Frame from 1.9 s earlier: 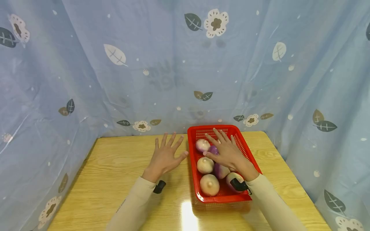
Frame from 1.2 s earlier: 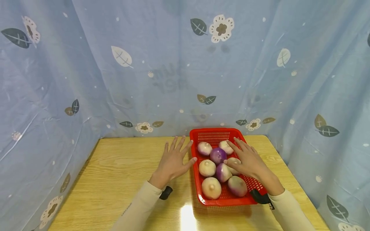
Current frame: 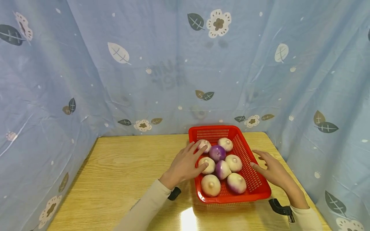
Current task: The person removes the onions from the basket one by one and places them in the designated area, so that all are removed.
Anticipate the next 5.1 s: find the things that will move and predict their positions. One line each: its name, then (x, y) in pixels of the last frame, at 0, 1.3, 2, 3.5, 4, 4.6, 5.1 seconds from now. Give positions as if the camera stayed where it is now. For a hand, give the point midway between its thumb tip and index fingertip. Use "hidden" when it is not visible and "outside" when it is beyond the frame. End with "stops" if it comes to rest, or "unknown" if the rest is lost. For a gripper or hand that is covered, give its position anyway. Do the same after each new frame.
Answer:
white and purple onion: (223, 169) (223, 169) (223, 172) (224, 166) (216, 160) (198, 148) (182, 141)
left hand: (208, 155) (222, 156) (230, 165) (228, 168) (222, 160) (203, 146) (185, 138)
right hand: (254, 158) (257, 165) stops

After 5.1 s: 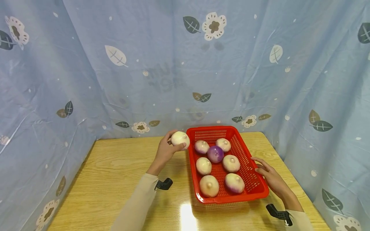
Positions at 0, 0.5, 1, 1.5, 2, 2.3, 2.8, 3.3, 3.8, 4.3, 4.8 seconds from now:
white and purple onion: (180, 141) (172, 143) (173, 149) stops
red plastic basket: (223, 164) (223, 164) (223, 164) (223, 164) (223, 164) (223, 164) (223, 164) (223, 162) (211, 152) (218, 167) (220, 168)
left hand: (183, 138) (174, 141) (174, 148) (174, 150) (171, 150) (171, 145) (182, 142) (188, 142) (185, 153) (196, 157) (200, 153)

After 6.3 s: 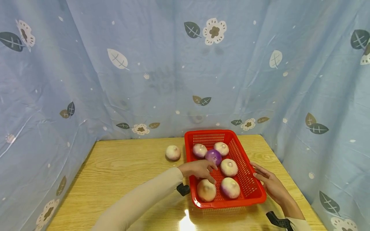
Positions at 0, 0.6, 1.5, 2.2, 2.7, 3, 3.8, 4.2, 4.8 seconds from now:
pale white onion: (206, 190) (208, 190) (212, 187) (217, 177) (212, 167) (204, 165) (181, 151) (171, 148) (159, 151)
left hand: (218, 179) (218, 186) (218, 186) (222, 174) (215, 162) (207, 160) (181, 147) (170, 143) (157, 145)

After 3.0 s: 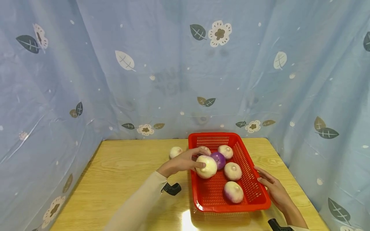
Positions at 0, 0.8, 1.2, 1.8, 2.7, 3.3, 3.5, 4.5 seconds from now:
pale white onion: (206, 167) (184, 152) (174, 148) (162, 151) stops
left hand: (209, 162) (184, 148) (173, 144) (161, 146) (159, 149) (158, 148) (158, 148) (160, 140)

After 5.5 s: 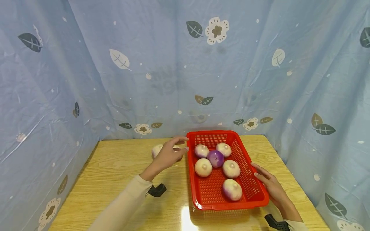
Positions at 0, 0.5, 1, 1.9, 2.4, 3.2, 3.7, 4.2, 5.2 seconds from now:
white and purple onion: (232, 189) (232, 189) (232, 189) (232, 189) (232, 189) (233, 191) (234, 191) (235, 189) (227, 170)
left hand: (190, 145) (199, 149) (213, 157) (232, 168) (237, 177) (237, 188) (237, 190) (238, 188) (227, 167)

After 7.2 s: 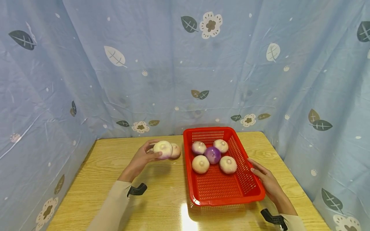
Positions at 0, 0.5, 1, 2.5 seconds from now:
white and purple onion: (162, 150) (153, 148) (144, 149) (141, 151)
left hand: (161, 148) (151, 147) (141, 147) (139, 149)

